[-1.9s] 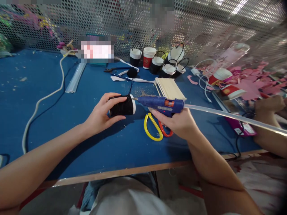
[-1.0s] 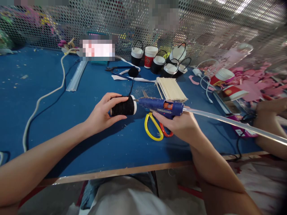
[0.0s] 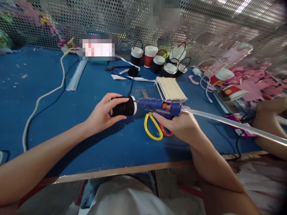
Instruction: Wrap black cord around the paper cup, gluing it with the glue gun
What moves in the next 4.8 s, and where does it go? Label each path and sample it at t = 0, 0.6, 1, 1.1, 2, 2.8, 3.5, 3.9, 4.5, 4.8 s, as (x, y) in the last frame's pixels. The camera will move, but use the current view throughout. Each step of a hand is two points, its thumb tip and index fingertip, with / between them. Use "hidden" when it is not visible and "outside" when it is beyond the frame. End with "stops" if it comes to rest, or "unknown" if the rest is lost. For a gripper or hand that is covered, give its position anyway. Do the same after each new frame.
left hand: (125, 116)/(128, 100) (126, 116)/(128, 99) (126, 116)/(127, 98) (126, 116)/(127, 98) (126, 115)/(126, 97) (127, 120)/(130, 104) (126, 120)/(132, 108) (126, 120)/(132, 107) (126, 119)/(129, 102) (126, 117)/(128, 100)
right hand: (154, 114)/(159, 115) (157, 115)/(157, 116) (157, 115)/(156, 116) (157, 116)/(155, 116) (159, 115)/(156, 117) (155, 113)/(155, 111) (156, 113)/(155, 111) (156, 114)/(156, 111) (158, 115)/(160, 117) (160, 115)/(159, 118)

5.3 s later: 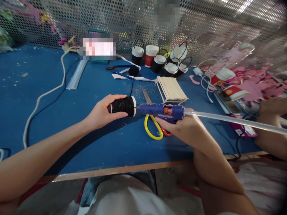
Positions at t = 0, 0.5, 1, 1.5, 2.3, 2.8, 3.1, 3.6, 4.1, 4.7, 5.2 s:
paper cup wrapped in black cord: (123, 106) (124, 107) (124, 107) (123, 105) (132, 122) (130, 123) (130, 125) (131, 124) (133, 123) (133, 121) (134, 119)
blue hot glue gun: (165, 111) (166, 111) (169, 94) (172, 83) (175, 89) stops
black cord strand: (132, 87) (132, 87) (132, 87) (132, 87) (137, 95) (150, 97) (148, 97) (145, 98) (144, 97) (144, 97) (142, 95)
left hand: (127, 114)/(126, 97) (127, 115)/(126, 98) (127, 115)/(126, 97) (126, 112)/(124, 94) (131, 134)/(139, 116) (132, 129)/(132, 113) (132, 132)/(134, 114) (131, 134)/(135, 114) (132, 134)/(138, 114) (131, 134)/(138, 115) (129, 128)/(139, 118)
right hand: (166, 115)/(156, 118) (168, 115)/(157, 117) (162, 104)/(165, 99) (172, 86)/(178, 92) (134, 104)/(129, 107) (149, 94)/(151, 101) (145, 95)/(149, 103) (139, 102)/(144, 108) (138, 105)/(145, 110) (138, 105)/(144, 110) (142, 100)/(144, 105)

